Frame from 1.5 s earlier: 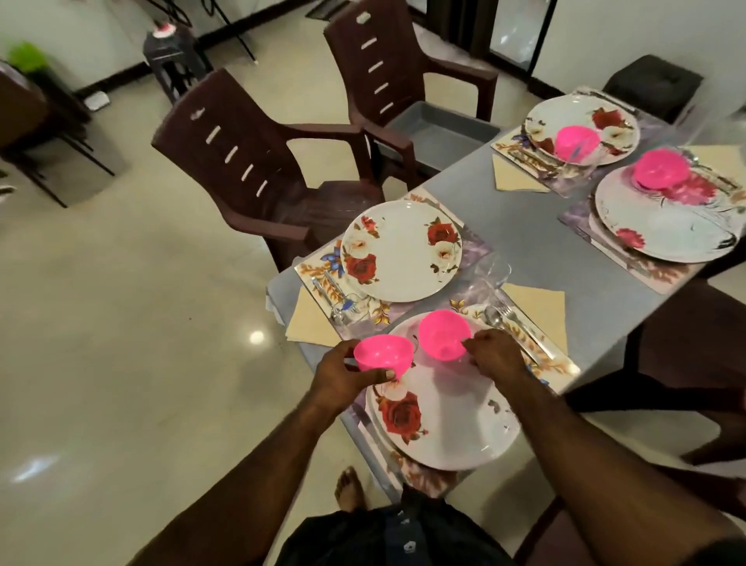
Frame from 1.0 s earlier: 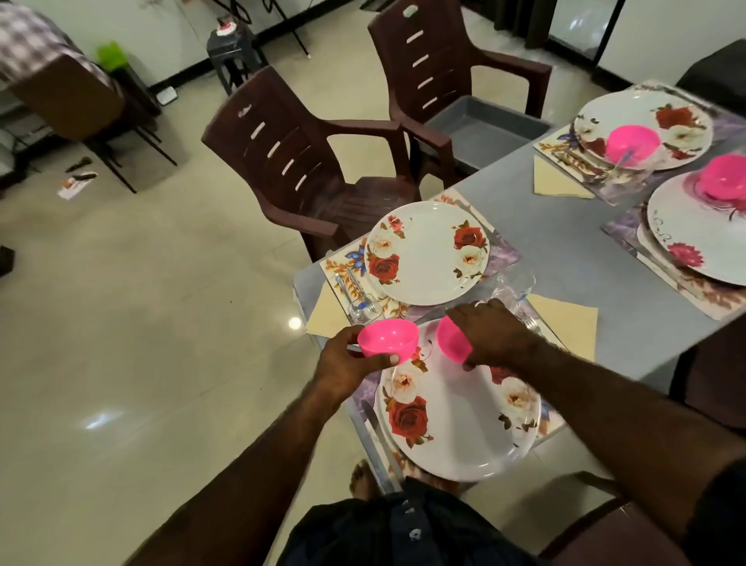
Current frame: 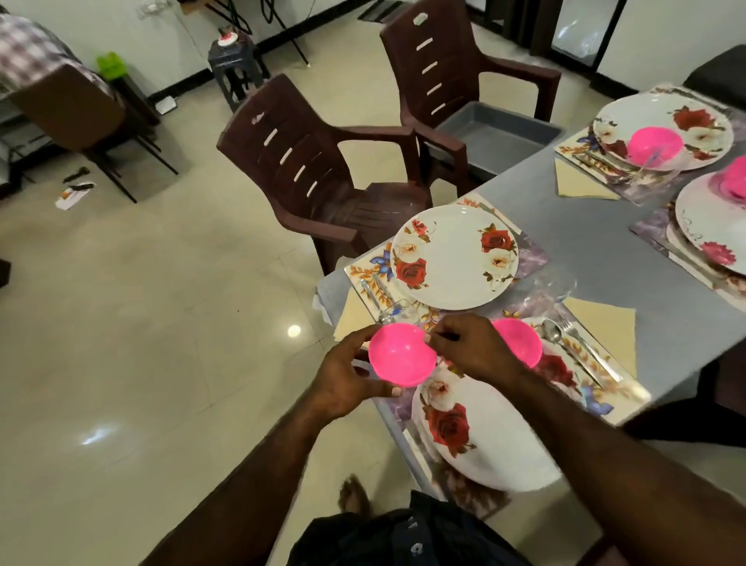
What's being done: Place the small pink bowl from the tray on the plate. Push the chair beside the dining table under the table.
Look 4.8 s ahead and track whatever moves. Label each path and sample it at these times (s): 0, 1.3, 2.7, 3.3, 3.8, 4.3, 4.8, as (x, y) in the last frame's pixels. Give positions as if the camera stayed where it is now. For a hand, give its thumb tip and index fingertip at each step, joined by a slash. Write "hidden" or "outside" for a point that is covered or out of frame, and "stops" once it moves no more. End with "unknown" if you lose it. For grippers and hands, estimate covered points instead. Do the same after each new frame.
small pink bowl: (402, 355) (453, 297) (433, 278) (436, 284) stops
left hand: (403, 394)/(384, 329) (374, 262)/(380, 248) (362, 224)/(374, 214) (236, 243)/(239, 232) (147, 243)/(153, 238) (159, 176)/(163, 176) (201, 104)/(206, 106)
right hand: (427, 337)/(436, 350) (455, 293)/(463, 299) (394, 265)/(437, 228) (267, 255)/(289, 230) (178, 245)/(202, 229) (182, 178)/(201, 168) (229, 99)/(242, 90)

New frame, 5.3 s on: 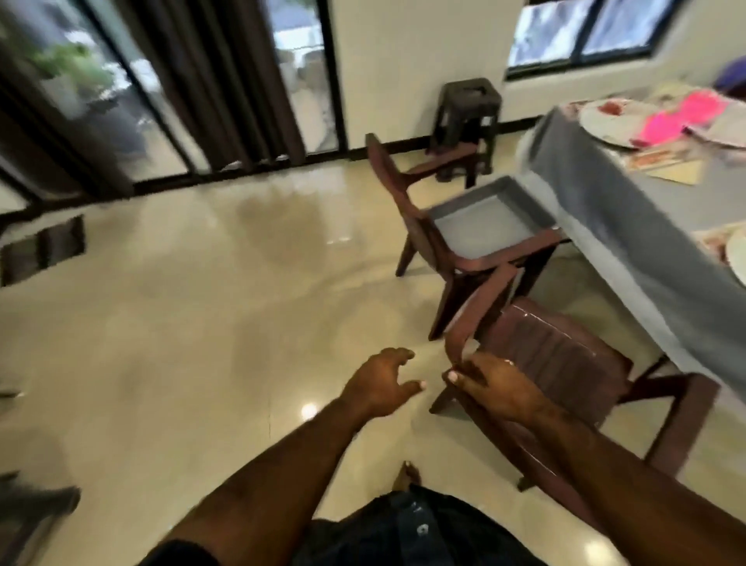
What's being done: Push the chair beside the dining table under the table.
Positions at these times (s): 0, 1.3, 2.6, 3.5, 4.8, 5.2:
maroon plastic armchair: (554, 391) (507, 380) (570, 352) (583, 357) stops
left hand: (425, 386)/(410, 355) (413, 330)/(436, 344) (499, 265)/(515, 277) (522, 273)/(531, 275) (516, 276)/(529, 275) (515, 275)/(523, 279)
right hand: (451, 372)/(459, 371) (452, 426)/(473, 409) (554, 393)/(561, 381) (577, 381)/(595, 388) (572, 392)/(589, 391) (569, 382)/(585, 387)

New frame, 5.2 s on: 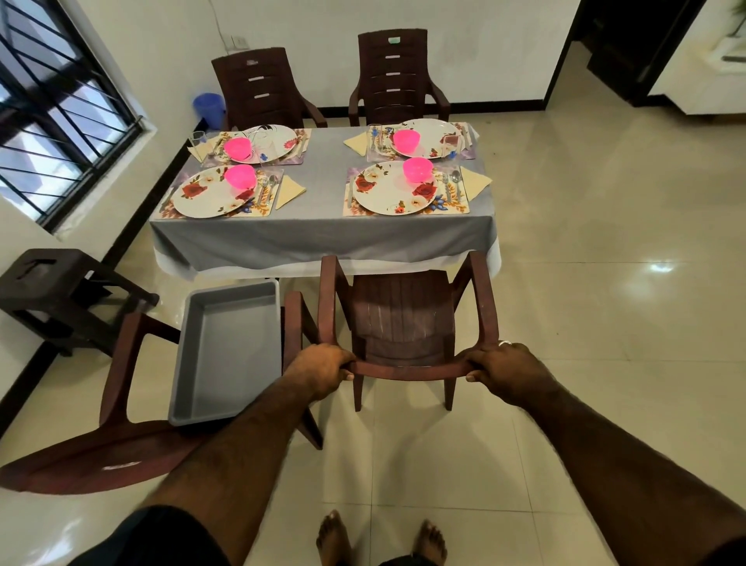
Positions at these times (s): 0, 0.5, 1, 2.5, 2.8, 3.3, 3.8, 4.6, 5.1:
maroon plastic armchair: (404, 330) (404, 333) (404, 329) (431, 328) stops
maroon plastic armchair: (171, 403) (171, 403) (171, 403) (201, 406) (207, 386) (208, 374) (211, 361) (213, 359) (226, 355)
left hand: (354, 372)/(357, 364) (353, 377)/(357, 365) (354, 377)/(358, 368) (35, 466)/(63, 448) (51, 422)/(70, 411) (63, 406)/(89, 391) (67, 384)/(85, 375) (47, 392)/(65, 372) outside
right hand: (466, 373)/(466, 360) (464, 377)/(466, 365) (465, 375)/(467, 365) (140, 465)/(160, 447) (150, 419)/(158, 408) (134, 405)/(158, 384) (129, 386)/(152, 372) (113, 386)/(139, 386) (6, 348)/(38, 354)

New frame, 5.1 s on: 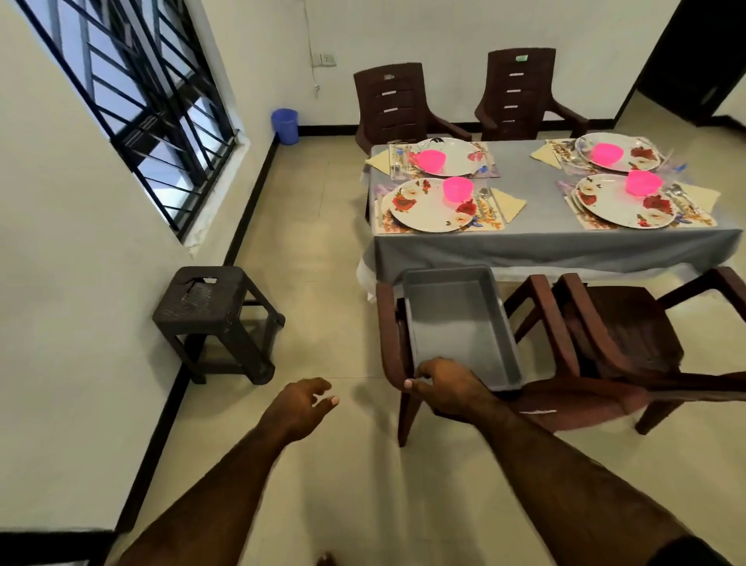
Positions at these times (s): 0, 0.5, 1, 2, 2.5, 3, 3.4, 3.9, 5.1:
maroon plastic armchair: (399, 107) (399, 107) (399, 107) (399, 107) (399, 107) (396, 114) (399, 109) (402, 121) (423, 137)
left hand: (337, 398)/(329, 386) (281, 318)/(278, 315) (268, 224)/(266, 228) (301, 100)/(300, 106) (339, 65)/(340, 69) (387, 62)/(390, 66) (408, 57)/(409, 62) (398, 63)/(404, 72) (435, 61)/(442, 73)
right hand: (404, 383)/(422, 388) (330, 323)/(345, 322) (311, 226)/(322, 230) (338, 106)/(347, 112) (371, 70)/(380, 79) (393, 71)/(388, 84) (384, 67)/(380, 73) (375, 62)/(376, 78) (411, 61)/(408, 72)

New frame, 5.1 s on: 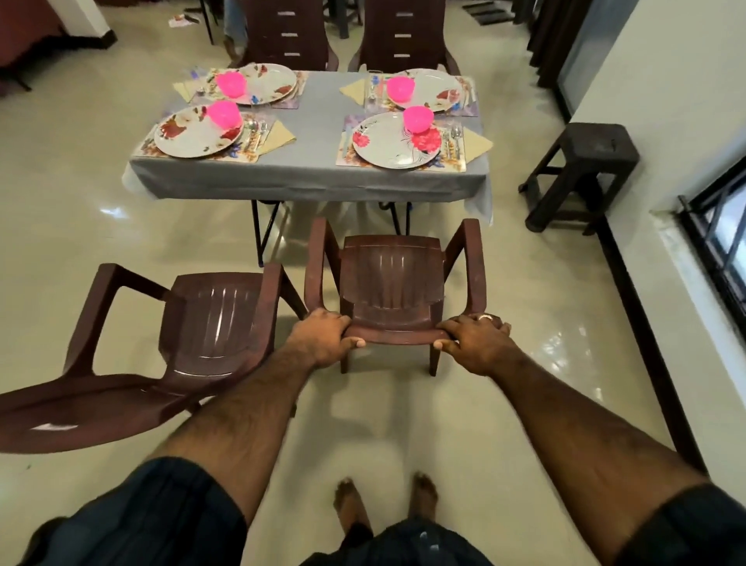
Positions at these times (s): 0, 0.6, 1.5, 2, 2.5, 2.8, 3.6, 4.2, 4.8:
maroon plastic armchair: (394, 294) (395, 305) (410, 300) stops
maroon plastic armchair: (175, 356) (175, 356) (175, 356) (181, 357) (174, 301) (174, 285) (143, 299) (137, 295) (116, 291)
left hand: (365, 338)/(349, 327) (368, 359)/(354, 341) (301, 389)/(295, 348) (13, 456)/(35, 427) (24, 336)/(29, 330) (52, 319)/(49, 315) (2, 336)/(34, 314) (5, 332)/(39, 314) outside/(29, 308)
right hand: (435, 338)/(440, 326) (443, 358)/(448, 343) (354, 392)/(372, 346) (91, 449)/(127, 414) (106, 335)/(125, 321) (129, 317)/(145, 303) (95, 343)/(123, 324) (105, 341)/(131, 329) (49, 332)/(93, 334)

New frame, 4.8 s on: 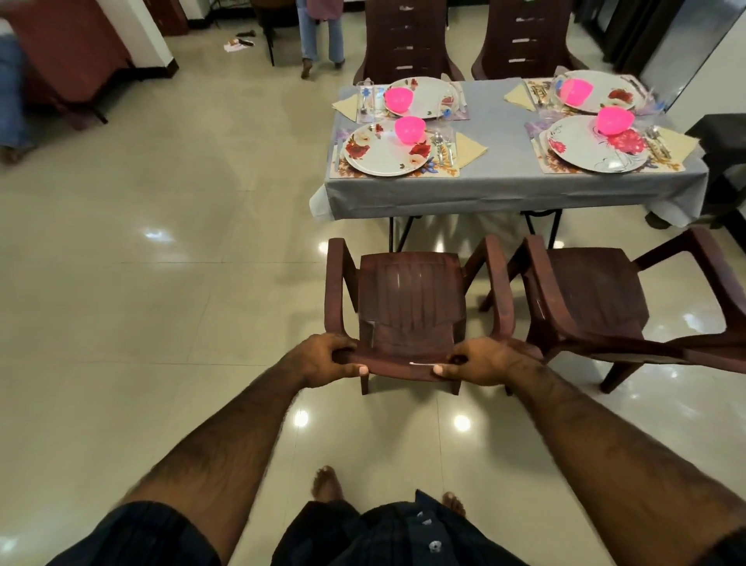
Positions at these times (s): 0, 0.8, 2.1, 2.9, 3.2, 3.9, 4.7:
maroon plastic armchair: (414, 321) (337, 259) hidden hidden hidden hidden hidden
left hand: (367, 368)/(355, 344) (201, 269)/(202, 263) (250, 75)/(253, 77) (307, 13)/(307, 19) outside outside outside
right hand: (433, 371)/(449, 369) (250, 267)/(277, 257) (274, 82)/(294, 90) (330, 29)/(339, 37) (356, 18)/(364, 27) (448, 2)/(454, 13) outside/(570, 2)

